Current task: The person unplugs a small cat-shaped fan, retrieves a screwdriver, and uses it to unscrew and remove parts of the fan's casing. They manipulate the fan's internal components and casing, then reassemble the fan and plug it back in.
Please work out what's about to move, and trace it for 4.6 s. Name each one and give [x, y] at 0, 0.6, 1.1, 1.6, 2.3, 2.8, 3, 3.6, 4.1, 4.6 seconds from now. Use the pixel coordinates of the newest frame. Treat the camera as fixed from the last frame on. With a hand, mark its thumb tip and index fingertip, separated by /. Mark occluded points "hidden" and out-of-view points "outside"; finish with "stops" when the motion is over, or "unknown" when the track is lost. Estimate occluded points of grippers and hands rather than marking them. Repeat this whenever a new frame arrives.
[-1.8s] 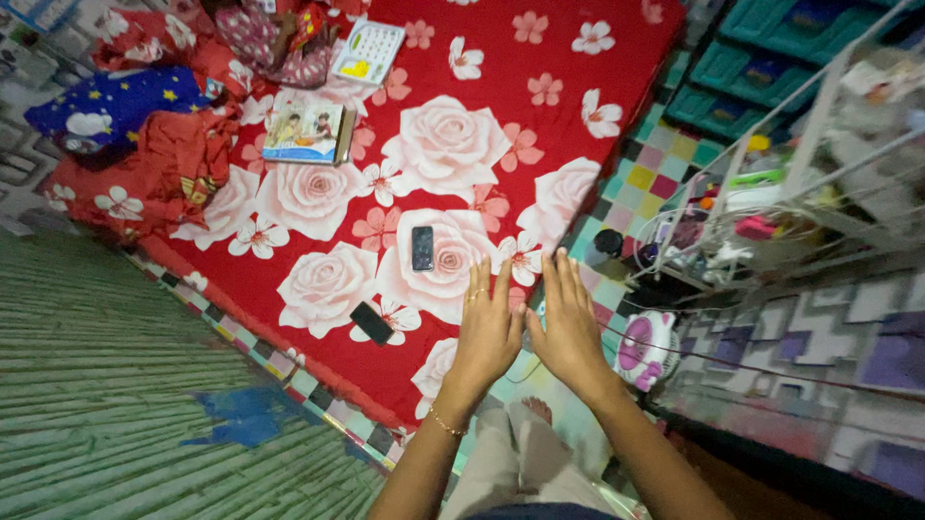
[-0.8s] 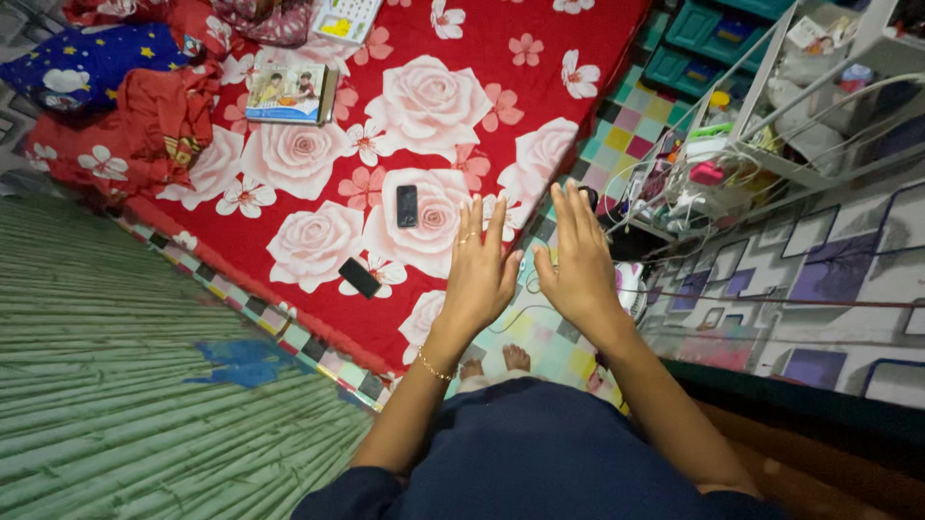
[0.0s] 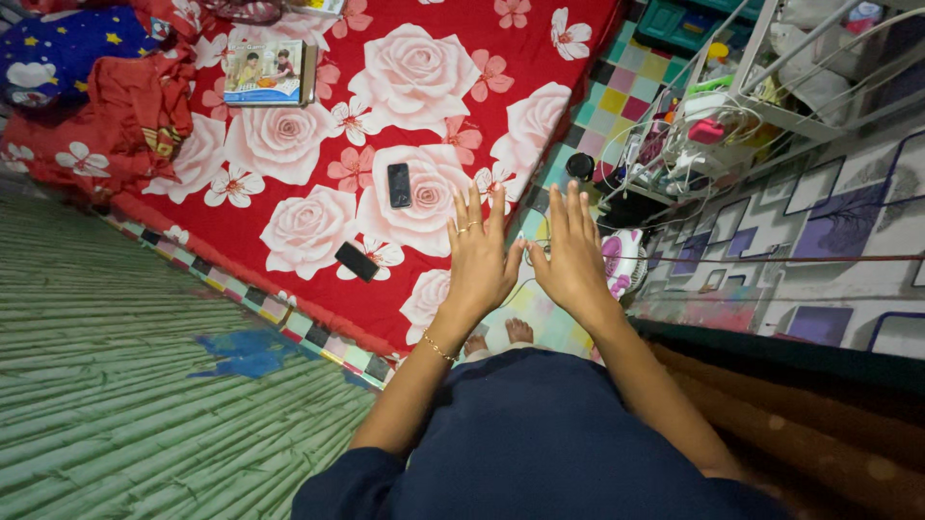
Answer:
left hand: [523, 243]/[495, 186] [540, 239]/[509, 185] [578, 241]/[556, 185] [578, 238]/[580, 178] [590, 253]/[607, 203] [624, 268]/[640, 229] [613, 270]/[626, 242] [586, 280]/[595, 265] [578, 269]/[585, 255] [582, 250]/[592, 232]
right hand: [531, 244]/[558, 188] [555, 248]/[585, 188] [600, 245]/[641, 188] [615, 250]/[673, 206] [628, 276]/[695, 252] [653, 292]/[713, 273] [647, 297]/[694, 281] [611, 286]/[640, 277] stops

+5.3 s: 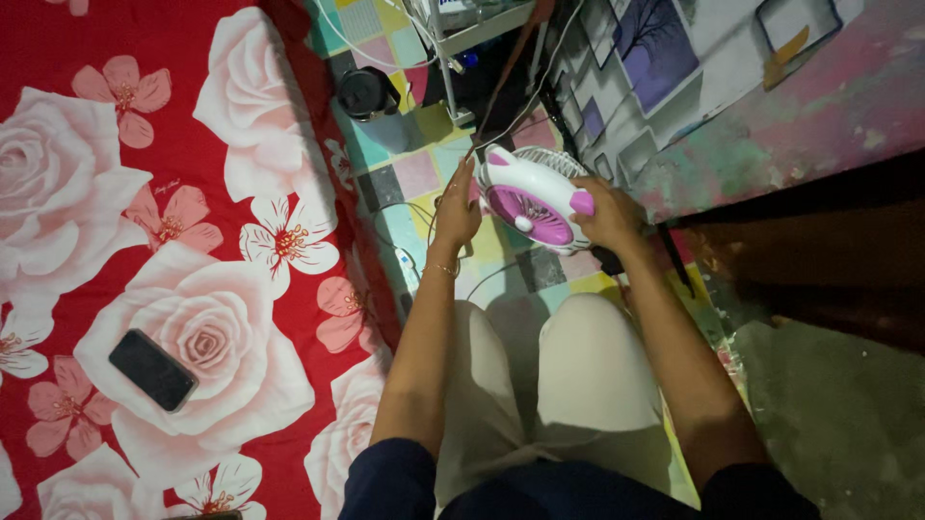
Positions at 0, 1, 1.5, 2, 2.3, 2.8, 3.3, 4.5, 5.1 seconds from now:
white and pink cat-shaped fan: [538, 198] [522, 236] [517, 233] [512, 226] [515, 215] [511, 201] [503, 207] [505, 215] [506, 214]
left hand: [469, 204]/[471, 158] [460, 190]/[463, 190] [456, 186]/[455, 189] [452, 189]/[452, 184] [487, 181]/[448, 169] [502, 197]/[493, 196] [504, 203]/[475, 188] [510, 212]/[472, 192] [511, 210]/[457, 190]
right hand: [571, 216]/[574, 181] [577, 182]/[578, 172] [571, 176]/[576, 168] [565, 182]/[578, 167] [548, 204]/[567, 186] [509, 242]/[517, 210] [544, 202]/[547, 193] [541, 188]/[542, 188] [543, 190]/[542, 184]

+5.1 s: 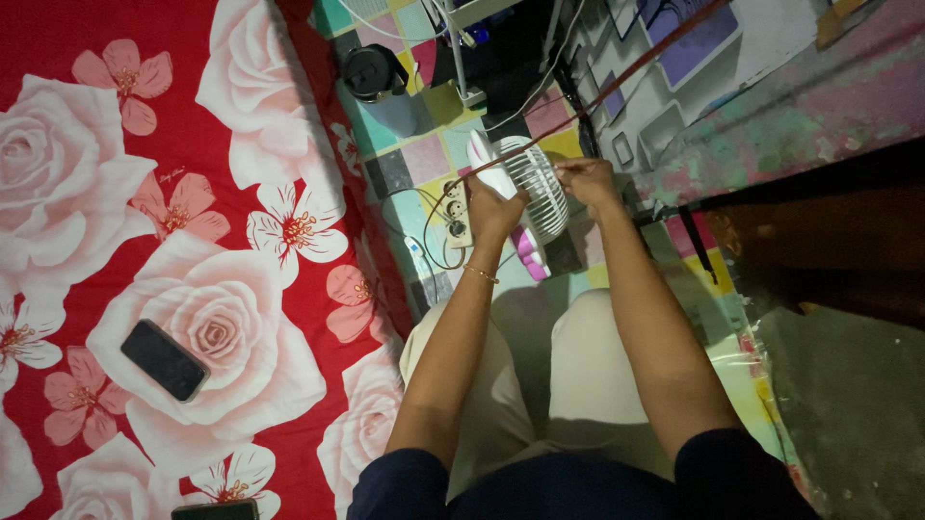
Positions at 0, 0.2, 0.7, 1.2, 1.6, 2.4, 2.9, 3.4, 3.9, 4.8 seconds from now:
left hand: [525, 193]/[469, 173] [528, 192]/[473, 170] [531, 193]/[475, 177] [537, 189]/[477, 173] [546, 181]/[476, 164] [456, 193]/[461, 172] [445, 211]/[444, 193] [462, 247]/[458, 234] [456, 266]/[458, 233] [455, 279]/[457, 239]
right hand: [558, 172]/[557, 166] [560, 173]/[559, 167] [561, 173]/[560, 170] [559, 166]/[553, 159] [552, 169]/[545, 152] [492, 181]/[483, 175] [453, 197]/[446, 197] [454, 237]/[459, 227] [459, 227]/[461, 225] [458, 229]/[459, 222]

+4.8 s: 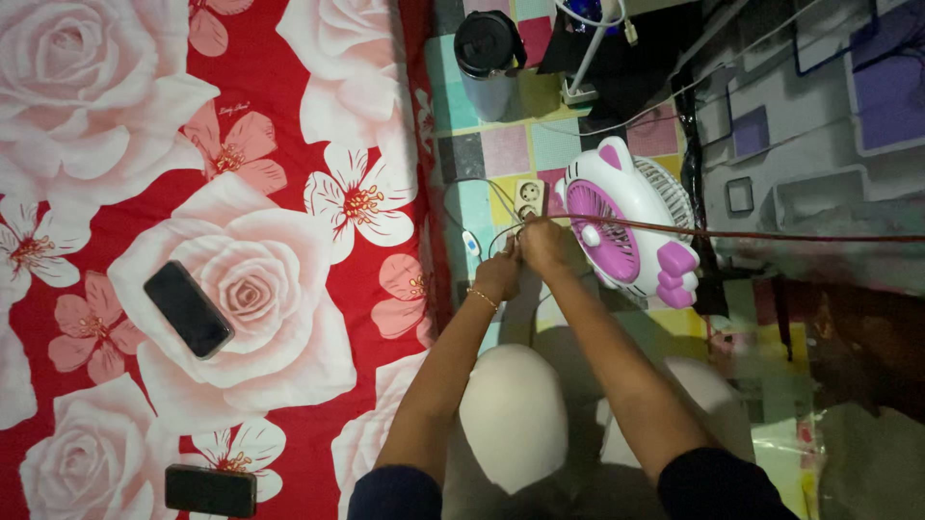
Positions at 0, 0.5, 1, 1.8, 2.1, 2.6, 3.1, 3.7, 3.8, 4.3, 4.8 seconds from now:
white and pink cat-shaped fan: [627, 222] [627, 222] [627, 222] [627, 222] [627, 222] [627, 222] [628, 212] [605, 215] [609, 212] [613, 204] [595, 239]
cream power strip: [529, 212] [528, 226] [527, 232] [521, 199] [527, 192] stops
grey fan plug with cord: [512, 246] [499, 255] [478, 218] [517, 248] [574, 224] [627, 224] [639, 223] [610, 211] [623, 214] [642, 209] [606, 222]
left hand: [506, 286]/[517, 242] [502, 261]/[502, 256] [468, 216]/[470, 213] [517, 258]/[532, 253] [572, 236]/[591, 231] [626, 231]/[640, 239] [642, 243]/[634, 224] [634, 250]/[634, 230] [635, 247]/[624, 214] [631, 242]/[611, 220] [631, 240]/[601, 217]
right hand: [525, 234]/[528, 227] [520, 201]/[526, 196] [502, 218]/[495, 199] [574, 150]/[561, 146] [575, 187]/[565, 176] [687, 225]/[688, 209] [645, 262]/[661, 229] [626, 260]/[638, 228] [631, 254]/[641, 233] [660, 224]/[648, 221] [633, 251]/[644, 239]

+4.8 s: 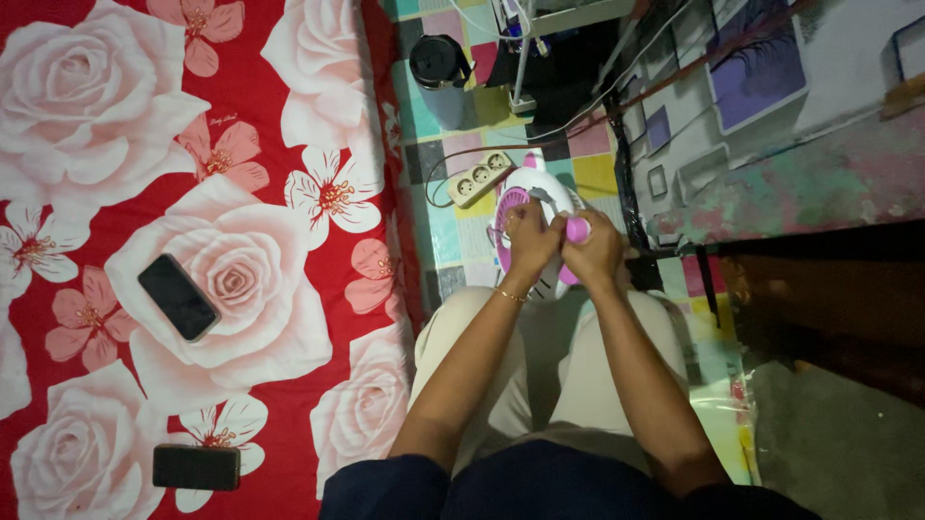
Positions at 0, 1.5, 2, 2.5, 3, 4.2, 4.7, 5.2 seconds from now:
white and pink cat-shaped fan: [538, 220] [528, 227] [546, 211] [639, 215] outside hidden hidden hidden
grey fan plug with cord: [542, 201] [519, 214] [524, 192] [584, 180] [749, 235] hidden hidden hidden
left hand: [566, 217]/[541, 201] [554, 228]/[495, 203] [582, 206]/[484, 175] [735, 200]/[501, 152] unknown
right hand: [567, 225]/[575, 215] [553, 250]/[569, 221] [580, 240]/[615, 193] [854, 328]/outside unknown

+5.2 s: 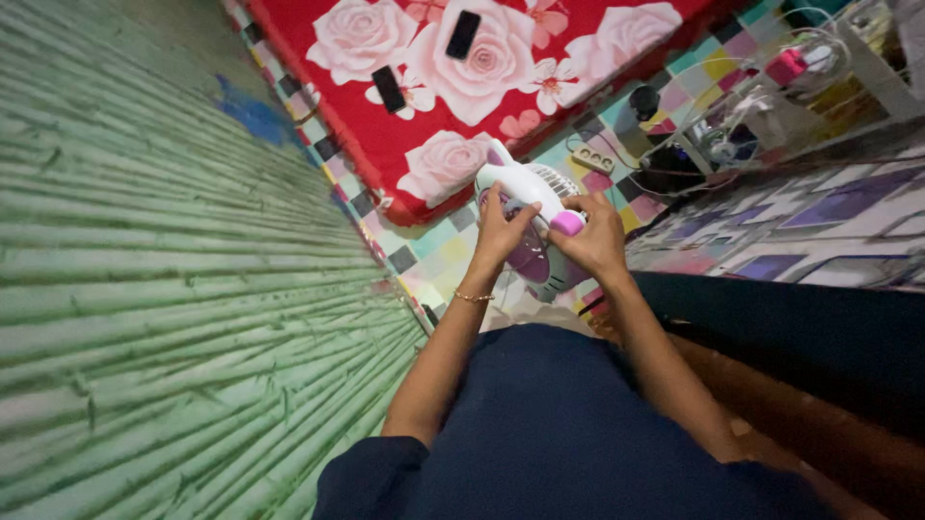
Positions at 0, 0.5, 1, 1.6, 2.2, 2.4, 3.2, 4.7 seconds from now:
white and pink cat-shaped fan: [532, 217] [476, 269] [462, 295] [500, 325] [501, 396] [496, 417] outside outside
grey fan plug with cord: [510, 207] [462, 261] [444, 287] [479, 323] [481, 392] [473, 412] [465, 519] outside
left hand: [537, 207]/[498, 182] [485, 262]/[450, 237] [465, 286]/[435, 264] [496, 318]/[467, 301] [496, 385]/[464, 370] [488, 408]/[457, 390] outside/[459, 493] outside
right hand: [548, 235]/[564, 206] [490, 292]/[509, 265] [479, 318]/[493, 288] [525, 348]/[531, 315] [530, 410]/[532, 378] [524, 434]/[522, 401] outside outside

